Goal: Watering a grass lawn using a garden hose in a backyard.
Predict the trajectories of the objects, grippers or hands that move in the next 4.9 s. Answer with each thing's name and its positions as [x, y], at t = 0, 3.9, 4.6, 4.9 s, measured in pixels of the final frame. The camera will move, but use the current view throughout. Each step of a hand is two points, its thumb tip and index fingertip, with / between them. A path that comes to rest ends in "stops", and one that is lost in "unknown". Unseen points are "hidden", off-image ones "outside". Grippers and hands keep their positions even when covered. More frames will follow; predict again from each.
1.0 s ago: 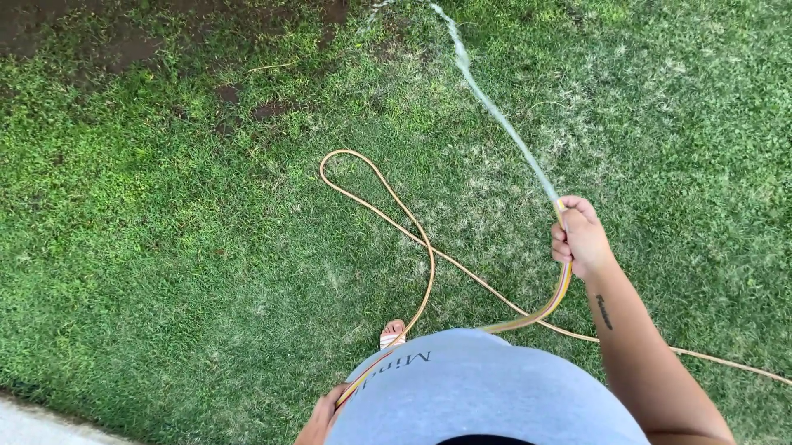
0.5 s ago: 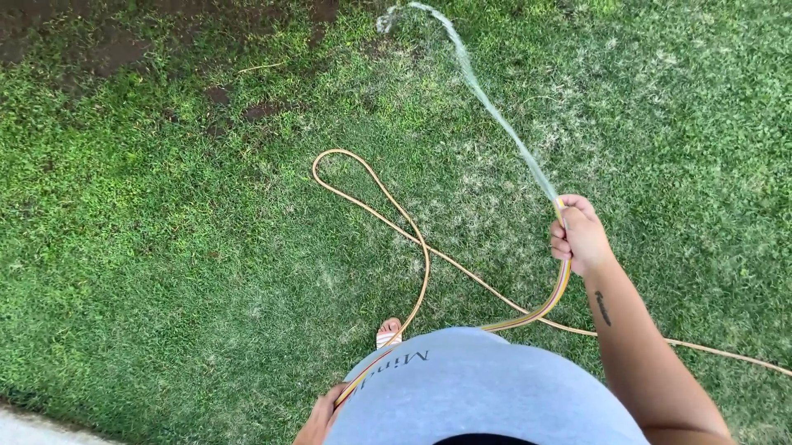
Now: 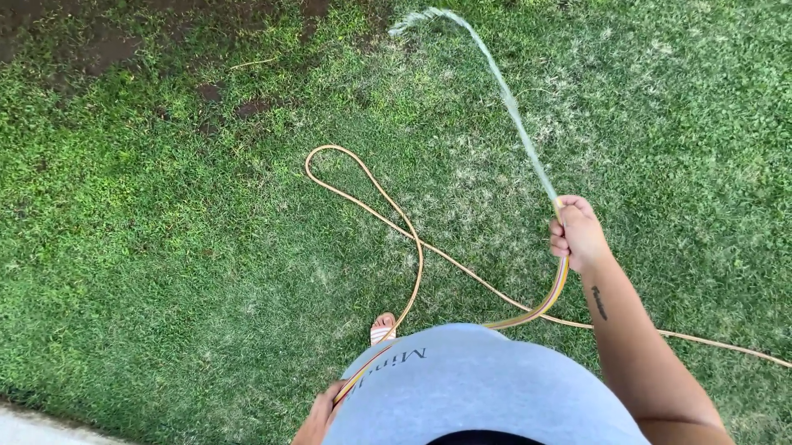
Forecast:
yellow garden hose: [552, 298] [522, 402] [518, 396] [513, 392]
right hand: [562, 208]/[555, 205] [544, 321]/[541, 311] [521, 311]/[515, 305] [513, 309]/[507, 300]

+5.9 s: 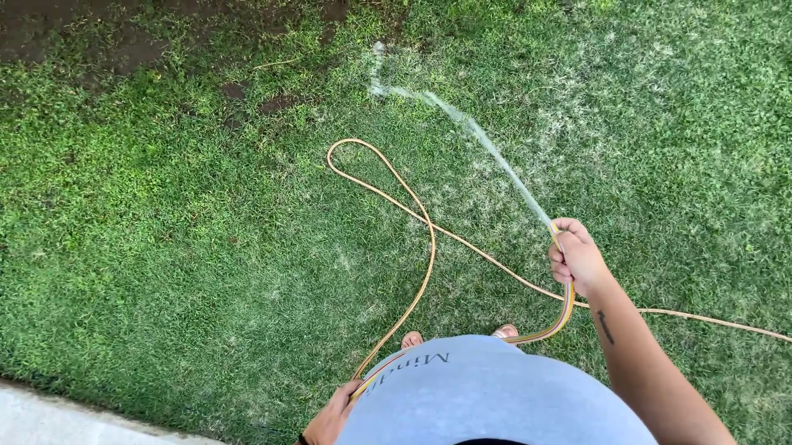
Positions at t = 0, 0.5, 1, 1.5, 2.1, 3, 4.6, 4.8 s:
yellow garden hose: [564, 316] [566, 318] [566, 320] [570, 328] [573, 333] stops
left hand: [358, 398]/[365, 381] [363, 414]/[365, 380] [369, 422]/[363, 381] [355, 401]/[364, 381] [357, 409]/[363, 382] [364, 441]/[360, 379] [363, 426]/[360, 377] [358, 428]/[355, 376]
right hand: [557, 237]/[549, 230] [557, 233]/[549, 228] [563, 240]/[554, 232] [567, 246]/[560, 238] [573, 250]/[568, 244] [581, 253]/[576, 248] [583, 252]/[579, 240] [583, 252]/[582, 242]

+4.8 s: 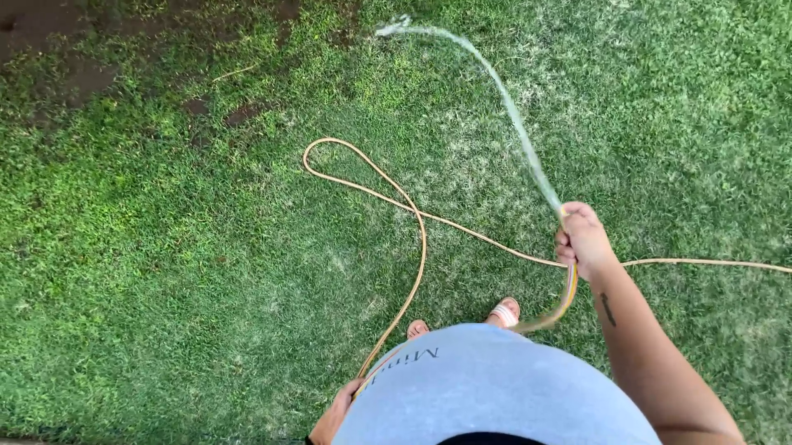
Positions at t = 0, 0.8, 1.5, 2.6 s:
yellow garden hose: [566, 303] [603, 333] [737, 307] [765, 193]
left hand: [374, 428]/[364, 377] [369, 395]/[383, 373] [499, 394]/[496, 381] [537, 304]/[526, 298]
right hand: [567, 219]/[564, 210] [609, 257]/[603, 247] [787, 232]/[789, 213] outside

